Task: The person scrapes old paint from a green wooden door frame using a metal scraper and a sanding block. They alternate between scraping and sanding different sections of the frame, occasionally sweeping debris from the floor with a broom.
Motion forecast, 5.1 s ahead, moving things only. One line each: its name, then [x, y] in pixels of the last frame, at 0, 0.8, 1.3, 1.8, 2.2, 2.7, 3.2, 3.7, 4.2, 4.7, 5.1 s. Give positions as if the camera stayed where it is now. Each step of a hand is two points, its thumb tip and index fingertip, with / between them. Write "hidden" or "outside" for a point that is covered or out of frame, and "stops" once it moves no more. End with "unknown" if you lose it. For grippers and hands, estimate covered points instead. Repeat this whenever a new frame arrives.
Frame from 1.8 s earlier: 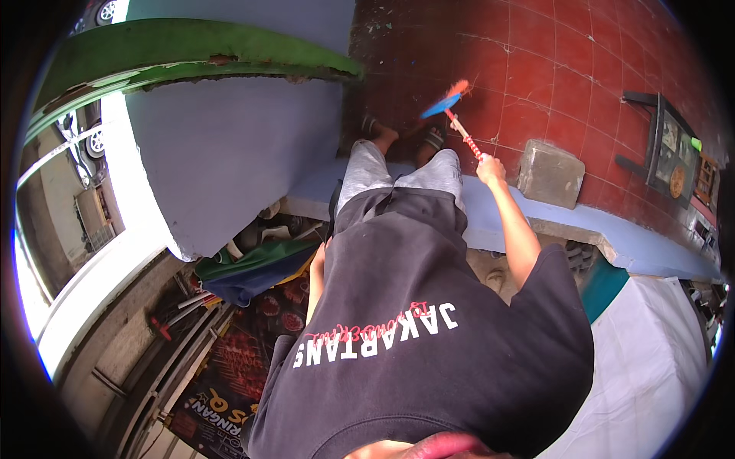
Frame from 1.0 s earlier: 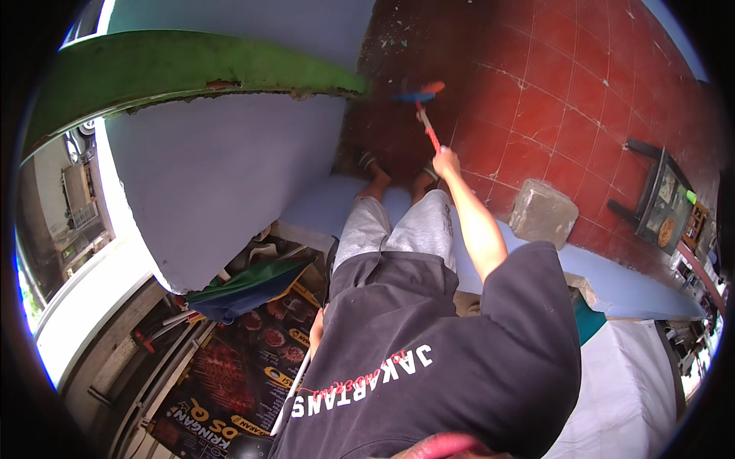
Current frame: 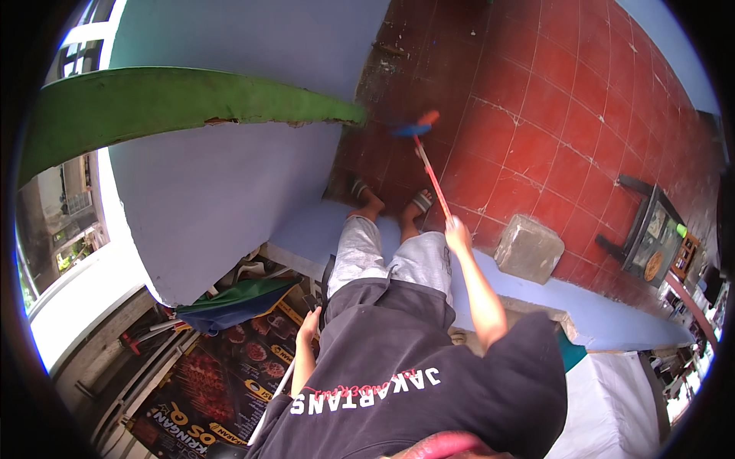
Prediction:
broom with red handle and blue head: [425, 161] [449, 94] [440, 65] outside outside [433, 8] [407, 4] outside [471, 68] [456, 95] [358, 143]
gray sanding block with sandpaper: [315, 301] [343, 216] [363, 209] [435, 193] [399, 136] [407, 122] [445, 124] [477, 211] [463, 154] [401, 142] [247, 252]
left hand: [321, 308]/[320, 308] [349, 217]/[348, 223] [368, 198]/[377, 208] [442, 180]/[448, 190] [418, 125]/[395, 143] [429, 112]/[412, 122] [454, 118]/[445, 127] [483, 199]/[487, 200] [466, 146]/[468, 139] [406, 131]/[401, 121] [239, 248]/[246, 229]
right hand: [448, 222]/[451, 221] [472, 107]/[476, 107] [459, 58]/[462, 60] outside [460, 8]/[466, 15] [526, 33]/[530, 41] [492, 8]/[489, 17] outside [527, 81]/[530, 86] [473, 88]/[476, 90] [359, 140]/[360, 145]

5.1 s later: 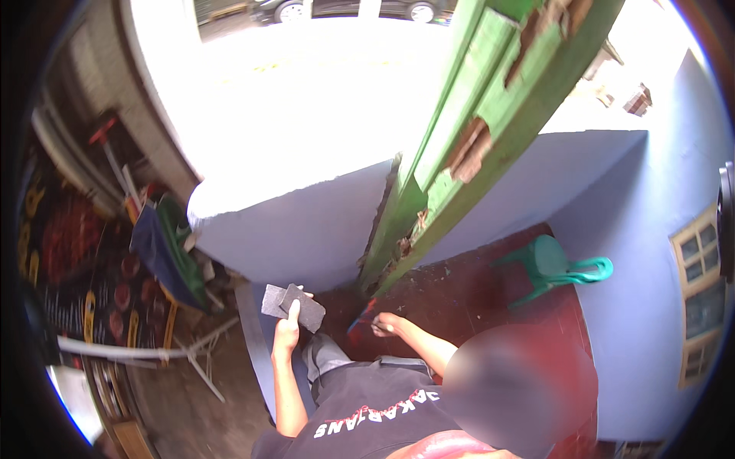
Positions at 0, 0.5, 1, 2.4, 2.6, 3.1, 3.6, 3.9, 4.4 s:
broom with red handle and blue head: [373, 320] [323, 278] hidden hidden hidden hidden hidden hidden hidden
gray sanding block with sandpaper: [295, 306] [250, 210] [264, 220] [362, 211] [420, 179] [472, 113] [491, 105] [484, 104] [480, 100]
left hand: [299, 301]/[311, 297] [262, 211]/[275, 196] [281, 215]/[292, 203] [365, 188]/[403, 194] [419, 143]/[456, 158] [462, 68]/[500, 99] [472, 53]/[501, 89] stops
right hand: [376, 320]/[374, 323] [344, 272]/[348, 272] [552, 16]/[545, 12] [570, 50]/[568, 55] [564, 60]/[568, 65] [551, 51]/[563, 60] [550, 58]/[560, 64] [550, 53]/[556, 55] [536, 40]/[543, 45]

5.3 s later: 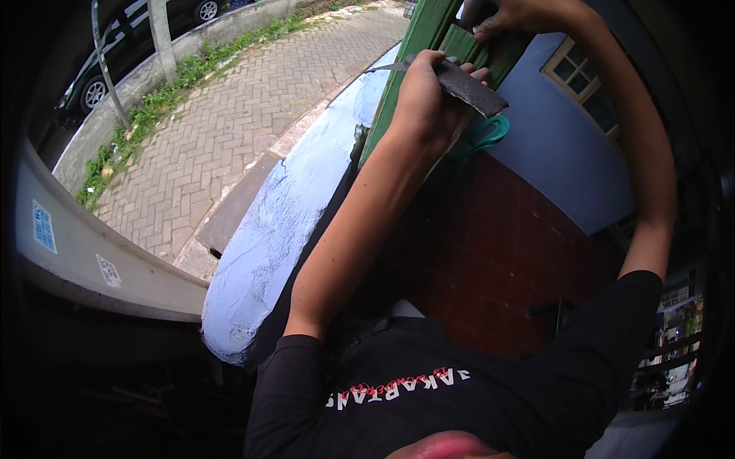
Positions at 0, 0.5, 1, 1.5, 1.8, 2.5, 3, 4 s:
gray sanding block with sandpaper: [459, 85] [464, 93] [442, 116] [430, 119] [430, 126] [412, 142] [415, 215] [537, 257]
small crumpled white scrap: hidden [481, 33] [444, 96] [439, 110] [438, 117] [418, 132] [420, 207] [524, 270]
left hand: [441, 54]/[459, 59] [441, 58]/[457, 59] [424, 85]/[440, 76] [421, 97]/[431, 88] [421, 106]/[432, 96] [402, 125]/[415, 111] [413, 195]/[415, 178] [544, 259]/[536, 261]
right hand: [484, 39]/[481, 30] [479, 30]/[472, 22] [451, 99]/[438, 88] [479, 23]/[482, 18] [488, 36]/[494, 34] [476, 47]/[484, 38] [494, 146]/[490, 156] [525, 267]/[524, 262]

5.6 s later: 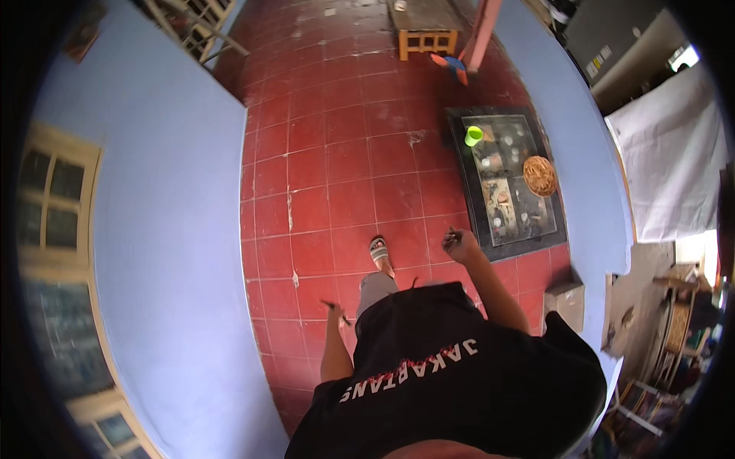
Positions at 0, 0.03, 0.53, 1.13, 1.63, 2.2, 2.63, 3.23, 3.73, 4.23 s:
gray sanding block with sandpaper: [335, 311] [333, 299] [308, 190] [298, 130] [320, 117] [366, 120] [457, 190] [497, 270] [558, 368] [570, 352]
small crumpled white scrap: [452, 239] [454, 234] [453, 158] hidden hidden hidden hidden hidden hidden hidden
left hand: [339, 304]/[342, 306] [333, 288]/[336, 291] [314, 181]/[314, 185] [304, 127]/[303, 133] [327, 116]/[325, 122] [373, 122]/[377, 127] [460, 197]/[456, 197] [496, 274]/[498, 269] [556, 374]/[555, 368] [578, 356]/[573, 349]
right hand: [452, 230]/[448, 228] [452, 226]/[449, 224] [458, 153]/[455, 151] [464, 139]/[468, 143] [463, 138]/[466, 140] [327, 275]/[325, 276] [329, 261]/[329, 258] [385, 364]/[386, 361] [455, 368]/[452, 364] [489, 438]/[492, 436]

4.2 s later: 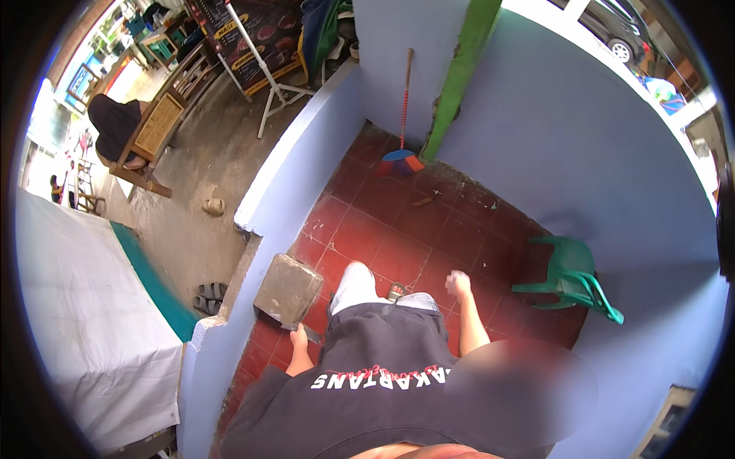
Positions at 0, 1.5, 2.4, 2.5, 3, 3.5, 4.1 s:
broom with red handle and blue head: [405, 109] [405, 109] [405, 109] [405, 109] [399, 117] [392, 126] [382, 149]
gray sanding block with sandpaper: [308, 334] [269, 141] [325, 9] [332, 6] outside outside outside
left hand: [299, 321]/[301, 327] [276, 135]/[279, 141] [315, 4]/[321, 2] outside outside outside outside
right hand: [452, 275]/[447, 277] outside outside outside [380, 11]/[378, 9] [407, 91]/[401, 90] [373, 132]/[373, 140]

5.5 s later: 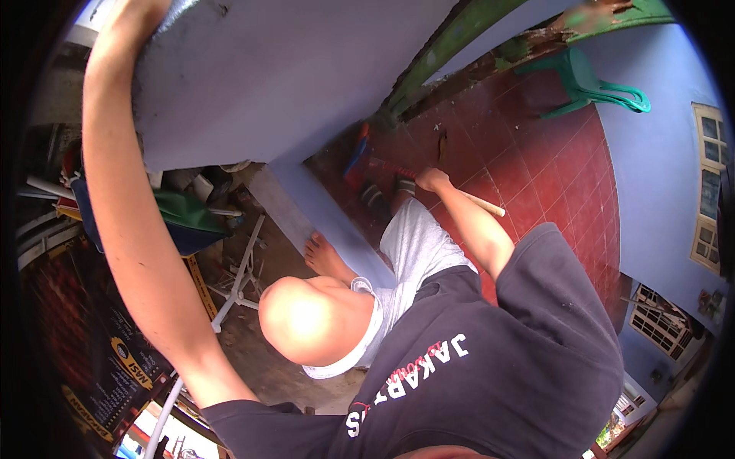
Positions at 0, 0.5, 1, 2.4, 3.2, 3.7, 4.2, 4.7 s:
broom with red handle and blue head: [396, 170] [443, 155] [475, 136] hidden [468, 317] [442, 329] [565, 344] hidden
gray sanding block with sandpaper: hidden outside outside outside [225, 8] [232, 33] [171, 170] [112, 332]
left hand: outside outside/[197, 14] outside outside outside/[229, 5] [235, 16]/[241, 18] [161, 146]/[198, 174] [116, 336]/[152, 349]
right hand: [418, 176]/[425, 176] [494, 192]/[496, 190] [499, 159]/[504, 163] unknown

